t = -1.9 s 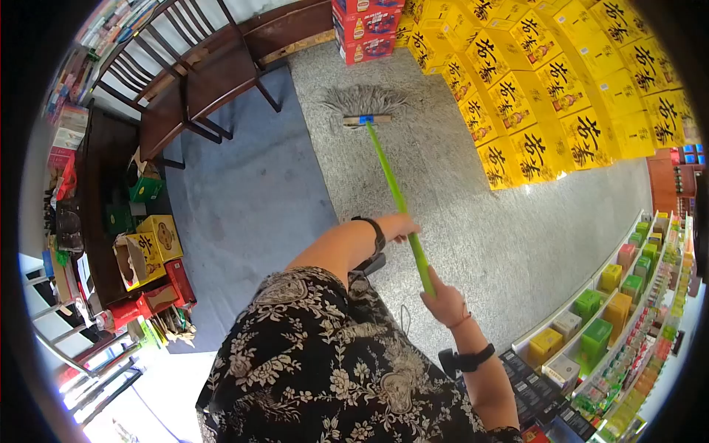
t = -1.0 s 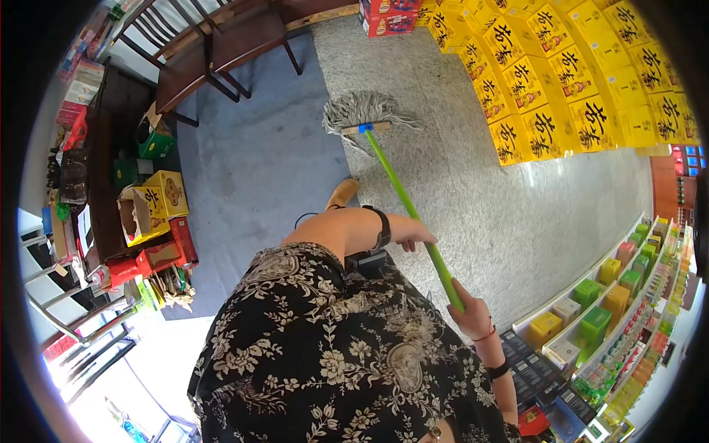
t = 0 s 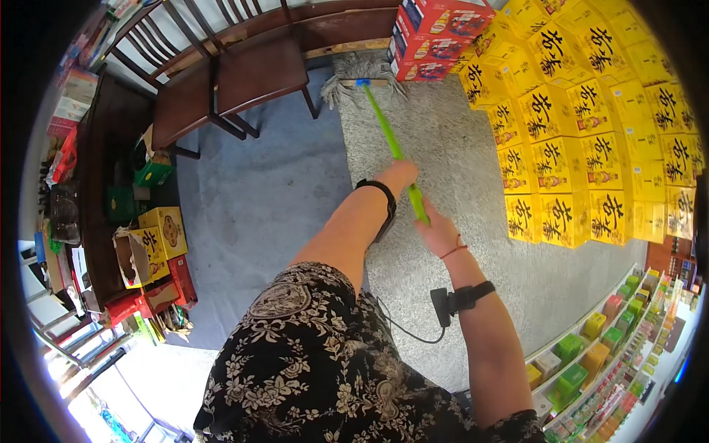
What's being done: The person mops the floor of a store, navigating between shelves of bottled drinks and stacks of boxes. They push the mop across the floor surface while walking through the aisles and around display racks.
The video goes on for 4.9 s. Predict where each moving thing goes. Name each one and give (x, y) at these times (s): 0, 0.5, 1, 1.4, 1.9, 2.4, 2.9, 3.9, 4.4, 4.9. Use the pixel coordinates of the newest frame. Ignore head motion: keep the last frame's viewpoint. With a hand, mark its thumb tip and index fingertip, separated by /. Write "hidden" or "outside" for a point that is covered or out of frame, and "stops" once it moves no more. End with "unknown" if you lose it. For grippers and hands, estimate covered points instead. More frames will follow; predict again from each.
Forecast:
string mop with green handle: (390, 135) (410, 290) (413, 369) (420, 297) (439, 251) (420, 364) (402, 415) (470, 352) (412, 424) outside
left hand: (406, 182)/(404, 178) (434, 327)/(422, 328) (425, 392)/(415, 389) (429, 316)/(419, 314) (444, 263)/(432, 266) (424, 376)/(412, 375) (397, 441)/(387, 437) (461, 350)/(456, 339) (400, 437)/(393, 431) outside
right hand: (418, 221)/(427, 197) (430, 390)/(443, 367) outside/(432, 440) (422, 396)/(435, 376) (445, 342)/(456, 320) (414, 437)/(426, 424) outside (448, 415)/(459, 403) outside outside

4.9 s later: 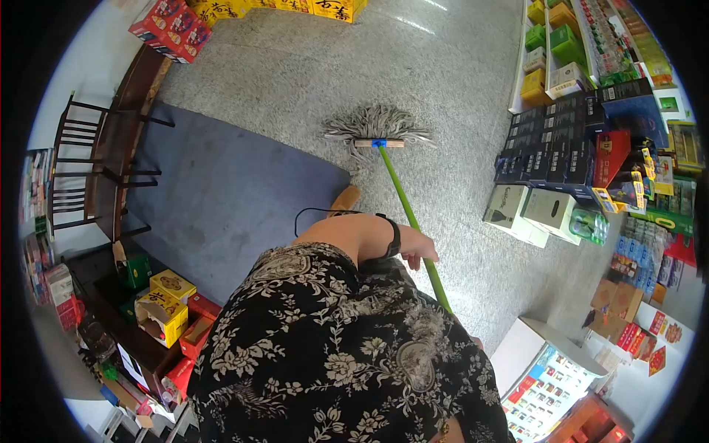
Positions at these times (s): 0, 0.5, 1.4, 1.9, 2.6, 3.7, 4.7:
string mop with green handle: (408, 210) (408, 87) (433, 107) (471, 229) (514, 143) (520, 224) (544, 188)
left hand: (436, 260)/(424, 264) (432, 115)/(426, 122) (451, 156)/(442, 153) (483, 287)/(469, 292) (513, 169)/(500, 161) (520, 274)/(509, 271) (535, 209)/(528, 215)
right hand: (448, 338)/(457, 310) (445, 155)/(449, 137) (474, 193)/(478, 173) (478, 340)/(487, 321) (526, 205)/(531, 191) (526, 323)/(532, 305) (552, 252)/(556, 238)

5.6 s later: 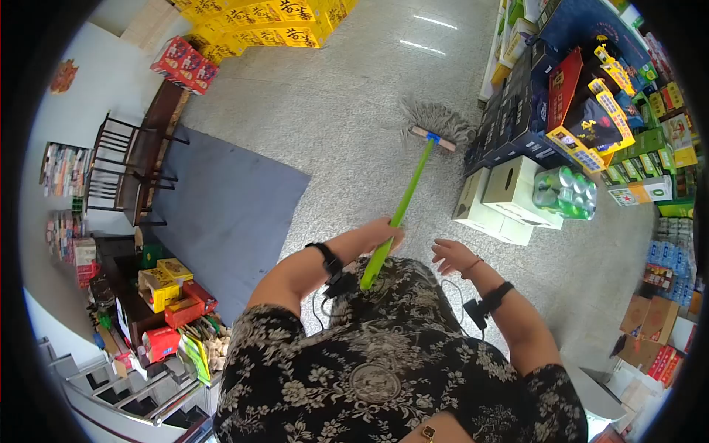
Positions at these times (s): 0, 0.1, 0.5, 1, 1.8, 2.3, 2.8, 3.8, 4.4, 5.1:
string mop with green handle: (409, 194) (397, 219) (360, 296) (336, 344) (406, 203) (381, 249) (343, 386) (339, 275) (369, 384) (373, 435)
left hand: (402, 233)/(402, 236) (389, 261)/(390, 256) (336, 358)/(338, 342) (304, 413)/(304, 395) (387, 262)/(383, 250) (353, 326)/(350, 314) outside (340, 336)/(336, 324) outside/(390, 439) outside
right hand: (433, 248)/(435, 241) (417, 256)/(421, 250) (352, 293)/(358, 295) (326, 340)/(333, 346) (389, 212)/(395, 211) (359, 262)/(369, 257) (335, 406)/(347, 405) (343, 274)/(349, 279) (379, 401)/(390, 397) (406, 432)/(405, 425)

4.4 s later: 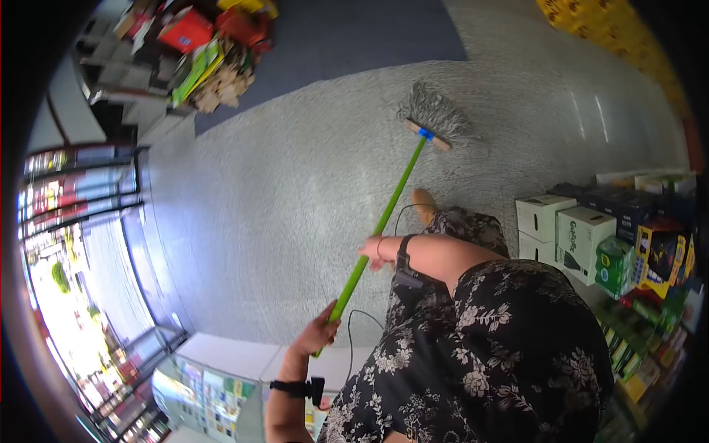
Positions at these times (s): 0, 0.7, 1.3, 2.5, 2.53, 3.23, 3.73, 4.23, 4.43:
string mop with green handle: (384, 219) (297, 285) (224, 205) (232, 303) (226, 299) (178, 236) (192, 302) (197, 318) (182, 305)
left hand: (340, 324)/(336, 304) (322, 373)/(320, 362) (230, 245)/(235, 241) (253, 369)/(253, 360) (246, 362)/(247, 353) (173, 270)/(178, 266) (203, 355)/(205, 347) (214, 380)/(211, 371) (190, 355)/(192, 348)
right hand: (357, 251)/(368, 259) (323, 315)/(329, 307) (252, 225)/(253, 219) (245, 330)/(256, 326) (238, 324)/(248, 321) (205, 248)/(207, 244) (205, 325)/(209, 319) (205, 349)/(216, 343) (188, 324)/(198, 319)

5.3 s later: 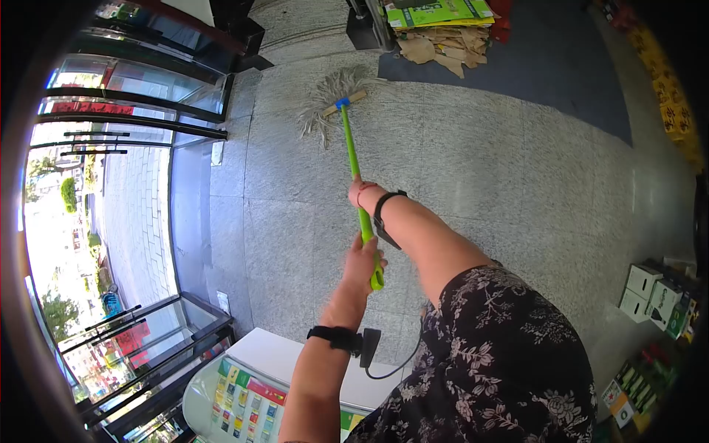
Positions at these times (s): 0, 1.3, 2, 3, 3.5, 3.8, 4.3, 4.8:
string mop with green handle: (354, 168) (294, 263) (255, 147) (242, 276) (240, 162) (240, 129) (215, 188) (199, 250)
left hand: (374, 240)/(372, 233) (295, 346)/(296, 332) (239, 189)/(245, 187) (222, 354)/(223, 340) (210, 216)/(218, 211) (212, 173)/(220, 169) (180, 242)/(187, 232) (154, 281)/(161, 268)
right hand: (353, 189)/(361, 189) (298, 295)/(301, 292) (277, 164)/(274, 159) (228, 316)/(244, 313) (240, 183)/(245, 182) (236, 150)/(245, 143) (215, 208)/(219, 201) (172, 261)/(186, 260)

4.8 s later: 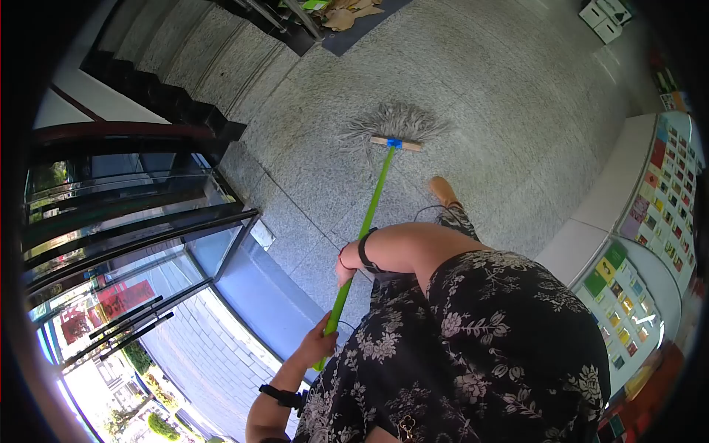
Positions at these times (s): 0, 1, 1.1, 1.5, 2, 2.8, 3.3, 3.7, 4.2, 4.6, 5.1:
string mop with green handle: (364, 230) (526, 68) (527, 69) (504, 113) (488, 162) (595, 90) (602, 85) (573, 96) (562, 99) (603, 86) (632, 90)
left hand: (337, 333)/(330, 311) (539, 96)/(523, 88) (540, 99)/(523, 91) (491, 167)/(477, 152) (448, 253)/(441, 221) (602, 109)/(591, 102) (611, 102)/(600, 93) (572, 118)/(559, 109) (556, 118)/(541, 104) (605, 82)/(595, 76) (635, 91)/(628, 86)
right hand: (339, 288)/(352, 275) (512, 81)/(510, 86) (510, 83)/(508, 87) (477, 125)/(485, 133) (463, 187)/(473, 196) (578, 97)/(574, 102) (586, 91)/(584, 96) (552, 105)/(553, 119) (540, 107)/(539, 126) (582, 84)/(577, 97) (619, 93)/(616, 96)

